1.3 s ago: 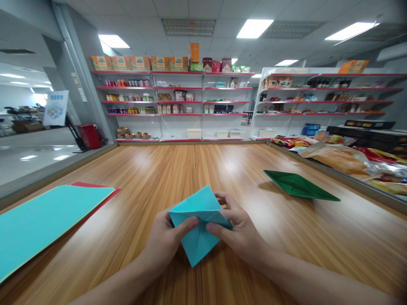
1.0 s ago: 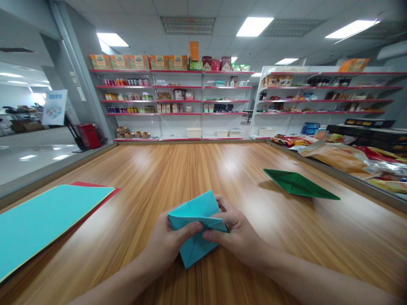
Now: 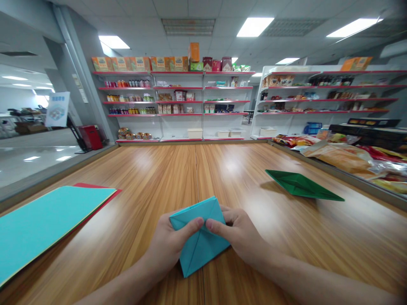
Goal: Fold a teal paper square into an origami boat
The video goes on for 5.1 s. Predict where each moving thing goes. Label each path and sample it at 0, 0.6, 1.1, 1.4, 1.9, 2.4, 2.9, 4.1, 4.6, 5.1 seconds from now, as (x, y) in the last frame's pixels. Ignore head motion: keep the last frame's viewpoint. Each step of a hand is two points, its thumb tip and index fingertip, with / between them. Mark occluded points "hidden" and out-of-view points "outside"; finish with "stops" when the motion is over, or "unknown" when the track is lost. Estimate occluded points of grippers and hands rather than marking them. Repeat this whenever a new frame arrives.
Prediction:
folded teal origami paper: (200, 235) (200, 234) (201, 237) (201, 235) (201, 234) (202, 233) (201, 237) (206, 263) (203, 265) (203, 248)
left hand: (205, 219)/(207, 225) (205, 218)/(207, 221) (209, 226)/(210, 218) (209, 223)/(208, 218) (192, 205)/(196, 228) (201, 217)/(202, 231) (187, 207)/(181, 237) (207, 253)/(186, 262) (209, 241)/(195, 256) (196, 210)/(188, 230)
right hand: (207, 221)/(206, 236) (206, 221)/(210, 216) (207, 223)/(206, 224) (207, 222)/(208, 224) (206, 221)/(204, 221) (208, 223)/(205, 222) (208, 225)/(205, 228) (209, 255)/(221, 257) (203, 252)/(222, 259) (207, 234)/(216, 243)

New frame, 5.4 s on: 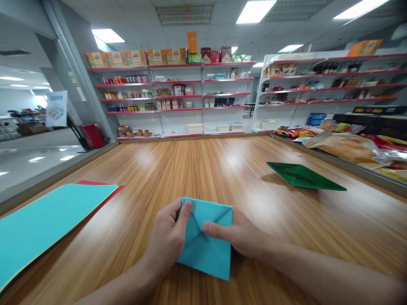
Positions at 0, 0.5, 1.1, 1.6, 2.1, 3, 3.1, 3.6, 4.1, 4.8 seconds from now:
folded teal origami paper: (205, 236) (207, 238) (209, 242) (206, 237) (211, 237) (213, 234) (212, 234) (215, 224) (209, 234) (202, 233)
left hand: (193, 202)/(186, 224) (192, 203)/(186, 225) (191, 206)/(185, 229) (191, 204)/(184, 227) (214, 225)/(207, 214) (215, 229)/(215, 219) (214, 230)/(216, 219) (214, 226)/(217, 221) (203, 214)/(207, 221) (190, 198)/(174, 227)
right hand: (205, 229)/(198, 226) (207, 227)/(202, 227) (211, 219)/(213, 235) (216, 205)/(221, 229) (218, 201)/(232, 223) (221, 198)/(227, 219) (221, 198)/(227, 218) (225, 190)/(224, 208) (221, 204)/(227, 226) (215, 203)/(224, 220)

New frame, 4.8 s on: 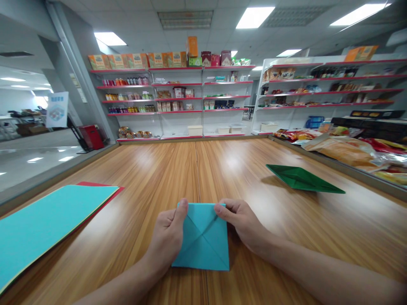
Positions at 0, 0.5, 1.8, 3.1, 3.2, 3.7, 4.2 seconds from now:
folded teal origami paper: (202, 236) (212, 247) (212, 251) (209, 208) (210, 207) (201, 200) (201, 203)
left hand: (190, 200)/(175, 229) (197, 209)/(179, 238) (200, 210)/(183, 241) (202, 214)/(205, 233) (200, 213)/(203, 232) (195, 207)/(198, 223) (192, 200)/(194, 214)
right hand: (215, 205)/(224, 222) (212, 219)/(205, 227) (212, 244)/(201, 234) (212, 215)/(207, 227) (212, 215)/(207, 228) (210, 215)/(221, 242) (208, 220)/(220, 252)

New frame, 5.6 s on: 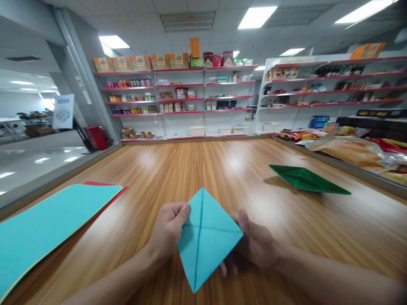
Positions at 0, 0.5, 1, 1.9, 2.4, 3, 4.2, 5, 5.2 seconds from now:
folded teal origami paper: (205, 235) (215, 269) (217, 265) (216, 210) (207, 205) (199, 204) (207, 197) (217, 199) (217, 199)
left hand: (193, 204)/(183, 226) (213, 228)/(190, 249) (210, 221)/(191, 242) (210, 212)/(215, 221) (205, 206)/(205, 205) (200, 203)/(197, 205) (207, 207)/(209, 218) (210, 210)/(210, 222) (210, 209)/(208, 220)
right hand: (237, 214)/(215, 260) (214, 246)/(224, 264) (219, 209)/(236, 239) (214, 214)/(213, 215) (212, 212)/(217, 221) (210, 214)/(221, 232) (217, 207)/(223, 233) (215, 217)/(225, 246) (217, 216)/(227, 246)

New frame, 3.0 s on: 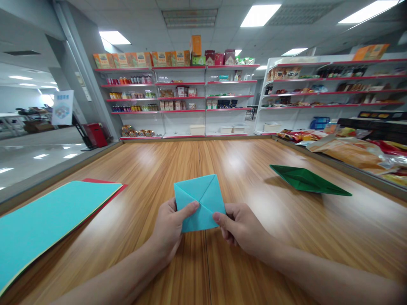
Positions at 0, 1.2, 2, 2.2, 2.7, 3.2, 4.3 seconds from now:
folded teal origami paper: (200, 202) (208, 196) (218, 198) (218, 198) (206, 193) (203, 189) (203, 234)
left hand: (201, 202)/(198, 204) (208, 206)/(210, 217) (211, 209)/(211, 222) (212, 208)/(209, 219) (203, 201)/(198, 210) (194, 193)/(197, 199) (202, 203)/(202, 207)
right hand: (211, 213)/(222, 231) (218, 206)/(224, 232) (216, 216)/(226, 246) (219, 215)/(227, 245) (223, 204)/(226, 238) (218, 205)/(216, 215) (216, 229)/(201, 237)

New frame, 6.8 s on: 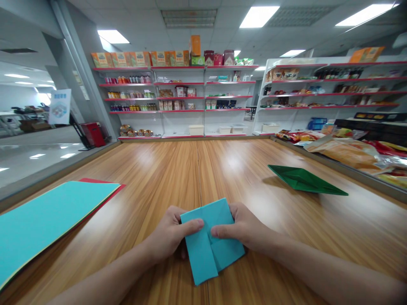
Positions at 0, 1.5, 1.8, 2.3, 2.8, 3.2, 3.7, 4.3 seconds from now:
left hand: (206, 221)/(191, 245) (205, 217)/(197, 236) (203, 238)/(207, 253) (208, 235)/(207, 250) (205, 232)/(207, 255) (205, 234)/(205, 242) (203, 227)/(208, 229) (203, 226)/(209, 227)
right hand: (214, 233)/(207, 227) (214, 225)/(215, 230) (216, 233)/(225, 235) (213, 226)/(220, 232) (216, 225)/(220, 234) (214, 224)/(221, 234) (216, 217)/(225, 231) (217, 214)/(227, 229)

